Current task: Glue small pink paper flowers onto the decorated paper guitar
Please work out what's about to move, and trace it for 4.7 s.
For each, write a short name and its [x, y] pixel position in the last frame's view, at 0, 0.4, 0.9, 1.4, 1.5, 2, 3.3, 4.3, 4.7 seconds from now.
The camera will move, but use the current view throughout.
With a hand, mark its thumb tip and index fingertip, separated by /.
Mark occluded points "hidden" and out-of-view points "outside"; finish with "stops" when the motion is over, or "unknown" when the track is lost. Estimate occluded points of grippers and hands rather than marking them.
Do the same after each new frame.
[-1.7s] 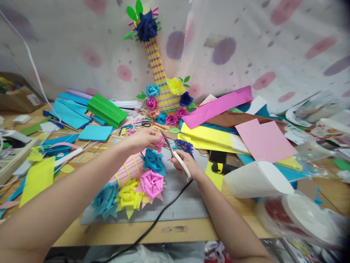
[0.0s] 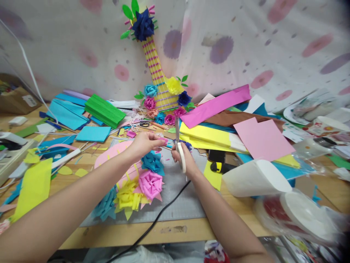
white-handled scissors: [179, 146] [174, 152] [173, 149] [174, 150] [175, 149] [172, 154] [181, 146] [176, 151] [173, 154]
small folded pink paper: [165, 140] [162, 137] [164, 138] [164, 138] [164, 138] [163, 142] [167, 156] [163, 140] [162, 139]
left hand: [171, 142]/[165, 144] [168, 136]/[162, 138] [171, 137]/[162, 140] [170, 138]/[161, 139] [169, 139]/[159, 140] [165, 144]/[157, 144] [171, 159]/[169, 158] [172, 143]/[164, 145] [168, 141]/[163, 142]
right hand: [168, 151]/[174, 150] [167, 161]/[170, 158] [165, 159]/[169, 158] [166, 158]/[172, 158] [167, 159]/[172, 158] [168, 166]/[171, 162] [167, 158]/[175, 152] [169, 161]/[173, 158] [169, 165]/[171, 161]

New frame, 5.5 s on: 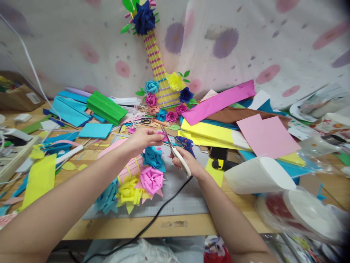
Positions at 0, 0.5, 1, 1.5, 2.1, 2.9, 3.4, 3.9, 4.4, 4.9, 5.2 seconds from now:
white-handled scissors: [173, 149] [173, 150] [174, 153] [174, 152] [174, 154] [172, 152] [165, 152] [165, 152] [160, 151] [166, 152] [166, 152]
small folded pink paper: [164, 137] [161, 136] [162, 142] [162, 140] [162, 145] [153, 133] [132, 128] [125, 134] [125, 140] [122, 139] [122, 140]
left hand: [168, 137]/[162, 138] [165, 139]/[160, 140] [166, 143]/[159, 143] [167, 145]/[162, 144] [165, 148]/[164, 147] [156, 132]/[153, 133] [132, 127]/[130, 128] [129, 135]/[128, 135] [127, 138]/[123, 139] [123, 140]/[123, 139] [124, 142]/[124, 141]
right hand: [168, 160]/[173, 158] [168, 163]/[174, 160] [173, 166]/[174, 161] [172, 165]/[175, 161] [169, 166]/[176, 162] [172, 157]/[176, 155] [167, 159]/[171, 159] [170, 161]/[174, 156] [161, 151]/[164, 147] [123, 141]/[130, 134] [125, 141]/[134, 133]

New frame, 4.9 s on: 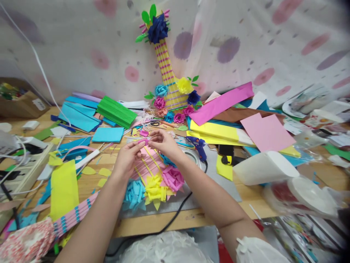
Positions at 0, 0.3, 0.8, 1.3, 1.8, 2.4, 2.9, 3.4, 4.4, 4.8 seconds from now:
white-handled scissors: [189, 152] [189, 152] [189, 152] [180, 153] [178, 144] [152, 146] [166, 146] [182, 145] [191, 143] [182, 144]
small folded pink paper: [145, 142] [146, 142] [143, 142] [138, 142] [141, 142] [141, 140] [151, 139] [166, 137] [170, 133] [168, 135]
left hand: [148, 143]/[145, 142] [150, 144]/[146, 143] [146, 142]/[143, 143] [141, 144]/[138, 143] [143, 143]/[141, 142] [140, 140]/[135, 141] [153, 140]/[147, 141] [168, 138]/[162, 139] [170, 135]/[167, 135] [166, 137]/[168, 134]
right hand: [146, 143]/[151, 136] [148, 143]/[155, 135] [172, 140]/[172, 144] [184, 160]/[187, 156] [175, 155]/[179, 145] [150, 158]/[157, 146] [162, 159]/[169, 149] [175, 158]/[183, 150] [180, 151]/[187, 147] [173, 152]/[180, 147]

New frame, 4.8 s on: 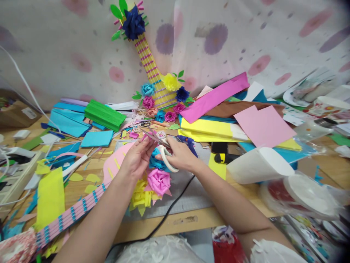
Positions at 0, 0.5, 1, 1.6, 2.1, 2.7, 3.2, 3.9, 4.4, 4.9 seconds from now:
white-handled scissors: [162, 147] [160, 146] [161, 146] [160, 146] [161, 147] [173, 145] [168, 153] [154, 174] stops
small folded pink paper: [150, 137] [147, 137] [147, 136] [147, 140] [146, 139] [144, 138] [135, 137] [128, 147] [122, 128] [122, 142]
left hand: [149, 139]/[149, 137] [147, 140]/[148, 135] [147, 138]/[146, 135] [149, 140]/[145, 140] [148, 140]/[146, 138] [143, 140]/[143, 138] [135, 140]/[135, 136] [137, 153]/[129, 152] [127, 132]/[127, 134] [126, 145]/[123, 147]
right hand: [157, 155]/[165, 149] [155, 155]/[165, 151] [158, 152]/[166, 150] [158, 155]/[166, 149] [159, 154]/[166, 150] [171, 149]/[177, 151] unknown

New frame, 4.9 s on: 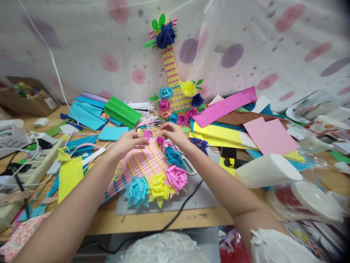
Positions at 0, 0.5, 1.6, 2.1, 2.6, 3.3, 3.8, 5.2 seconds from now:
small folded pink paper: [147, 137] [147, 139] [143, 143] [143, 144] [143, 144] [143, 144] [143, 143] [143, 146]
left hand: [152, 139]/[146, 141] [152, 145]/[147, 145] [148, 145]/[143, 142] [147, 143]/[142, 142] [145, 148]/[142, 142] [146, 145]/[145, 143] [144, 147]/[141, 140] [141, 144]/[136, 142]
right hand: [160, 131]/[160, 129] [147, 140]/[147, 133] [145, 141]/[145, 136] [145, 141]/[146, 141] stops

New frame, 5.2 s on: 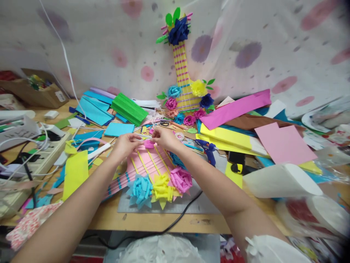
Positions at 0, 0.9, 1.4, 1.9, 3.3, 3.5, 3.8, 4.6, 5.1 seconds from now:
tiny pink paper petal: [143, 140] [148, 134] [158, 132] [164, 136] [149, 126] [152, 125] [154, 124] [170, 133] [170, 133]
blue hot glue gun: [208, 148] [208, 148] [210, 148] [212, 135] [203, 132] [201, 132] [201, 132] [194, 137] [195, 137]
left hand: [147, 142]/[142, 140] [151, 136]/[146, 134] [159, 134]/[156, 134] [166, 136]/[161, 136] [149, 126]/[147, 127] [153, 126]/[150, 126] [154, 124]/[151, 125] [171, 132]/[168, 132] [170, 132]/[167, 133]
right hand: [152, 140]/[153, 139] [204, 131]/[204, 136] [204, 153]/[208, 148] [204, 140]/[203, 140] [196, 137]/[195, 138] [194, 137]/[194, 138] [194, 138]/[192, 137] [189, 143]/[185, 139] [190, 143]/[186, 138]

